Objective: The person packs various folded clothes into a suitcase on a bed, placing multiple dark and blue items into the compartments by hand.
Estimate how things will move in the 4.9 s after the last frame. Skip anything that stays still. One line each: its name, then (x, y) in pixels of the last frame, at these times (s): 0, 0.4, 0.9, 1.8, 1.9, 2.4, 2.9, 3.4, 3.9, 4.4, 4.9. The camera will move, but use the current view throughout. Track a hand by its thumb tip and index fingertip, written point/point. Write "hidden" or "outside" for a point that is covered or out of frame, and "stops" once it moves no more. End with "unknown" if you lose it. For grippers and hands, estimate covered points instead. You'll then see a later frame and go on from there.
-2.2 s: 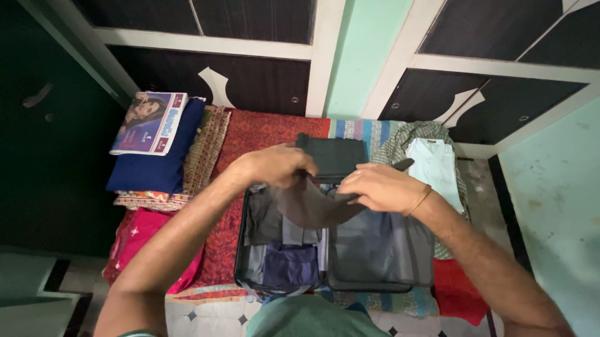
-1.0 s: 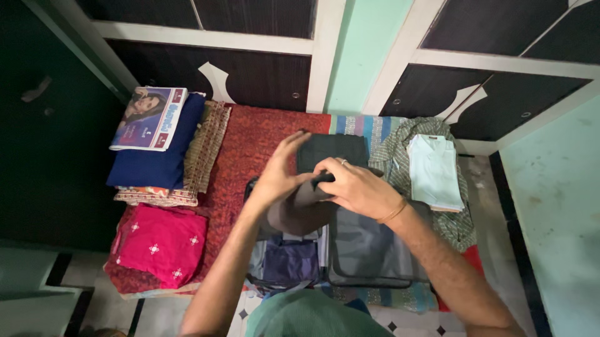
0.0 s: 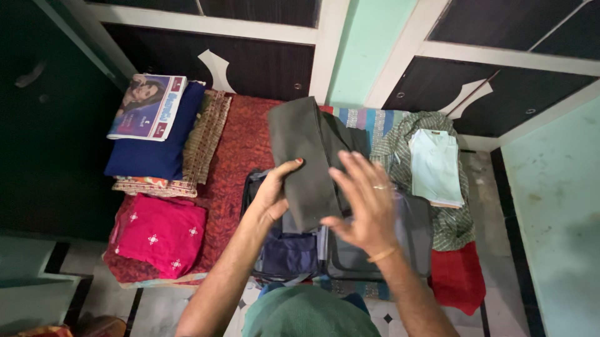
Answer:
dark grey-brown folded trousers: (311, 161) (318, 164) (319, 161) (320, 148) (322, 147) (326, 144) (320, 147) (318, 149) (309, 146) (309, 151) (323, 166)
left hand: (296, 162)/(311, 160) (294, 164)/(310, 163) (297, 160)/(315, 160) (295, 148)/(311, 147) (296, 146)/(313, 145) (301, 144)/(319, 143) (297, 149)/(313, 148) (294, 152)/(310, 150) (288, 148)/(307, 144) (288, 154)/(300, 150) (303, 167)/(313, 158)
right hand: (326, 221)/(337, 173) (364, 185)/(380, 167) (353, 177)/(359, 172) (346, 239)/(349, 236) (323, 252)/(327, 247) (316, 212)/(321, 195) (396, 162)/(393, 161) (408, 146)/(422, 123) (341, 176)/(346, 166) (426, 142)/(472, 126) (354, 149)/(372, 112)

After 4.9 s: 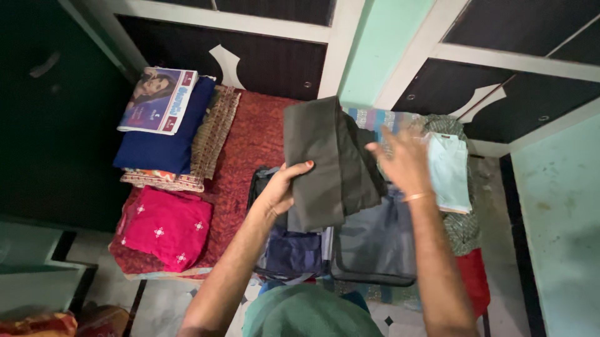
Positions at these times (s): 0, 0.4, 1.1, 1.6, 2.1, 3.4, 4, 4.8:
dark grey-brown folded trousers: (328, 164) (323, 166) (332, 167) (336, 165) (327, 156) (297, 215) (292, 254) (293, 253)
left hand: (309, 164)/(318, 156) (308, 167)/(317, 154) (275, 142)/(312, 146) (291, 147)/(311, 147) (293, 140)/(312, 140) (268, 216)/(270, 204) (273, 248)/(273, 241) (281, 250)/(270, 245)
right hand: (360, 146)/(379, 110) (326, 179)/(334, 130) (385, 158)/(363, 149) (378, 160)/(362, 158) (401, 133)/(364, 133) (329, 210)/(333, 198) (317, 251)/(325, 236) (315, 253)/(321, 241)

